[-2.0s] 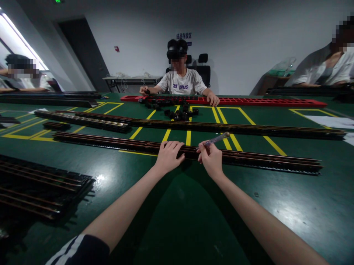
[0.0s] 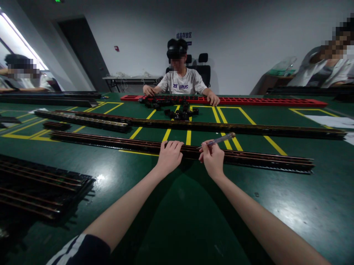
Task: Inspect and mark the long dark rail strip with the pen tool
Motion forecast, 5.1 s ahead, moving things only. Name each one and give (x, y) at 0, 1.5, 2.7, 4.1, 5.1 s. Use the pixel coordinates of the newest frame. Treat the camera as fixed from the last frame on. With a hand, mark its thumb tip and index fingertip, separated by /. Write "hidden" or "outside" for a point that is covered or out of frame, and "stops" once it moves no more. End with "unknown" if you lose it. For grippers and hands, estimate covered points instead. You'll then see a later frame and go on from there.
long dark rail strip: (171, 149) (171, 149) (168, 149) (164, 148) (160, 148)

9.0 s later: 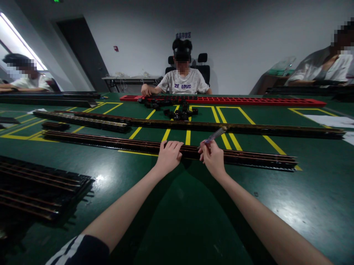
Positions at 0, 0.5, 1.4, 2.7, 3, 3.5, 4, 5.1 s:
long dark rail strip: (158, 148) (158, 148) (152, 147) (150, 146) (149, 146) (148, 146) (147, 146) (141, 146)

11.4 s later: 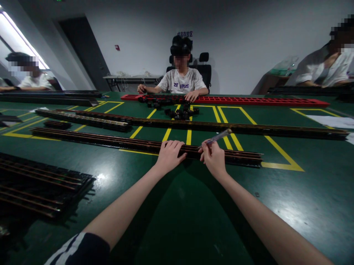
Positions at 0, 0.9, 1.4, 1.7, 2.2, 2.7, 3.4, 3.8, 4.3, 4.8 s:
long dark rail strip: (133, 144) (130, 143) (128, 143) (128, 143) (128, 143) (125, 143) (122, 142) stops
left hand: (186, 152)/(184, 145) (183, 150)/(184, 144) (181, 150)/(184, 144) (181, 151)/(184, 145) (181, 150)/(184, 144) (178, 150)/(185, 144) (176, 150)/(185, 144) (184, 153)/(186, 145) stops

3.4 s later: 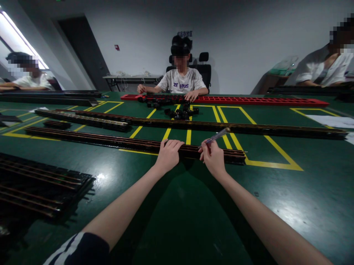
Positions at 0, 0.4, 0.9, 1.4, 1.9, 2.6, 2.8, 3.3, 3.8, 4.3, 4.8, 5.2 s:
left hand: (176, 150)/(184, 144) (184, 152)/(185, 145) (184, 151)/(185, 145) (182, 150)/(184, 145) stops

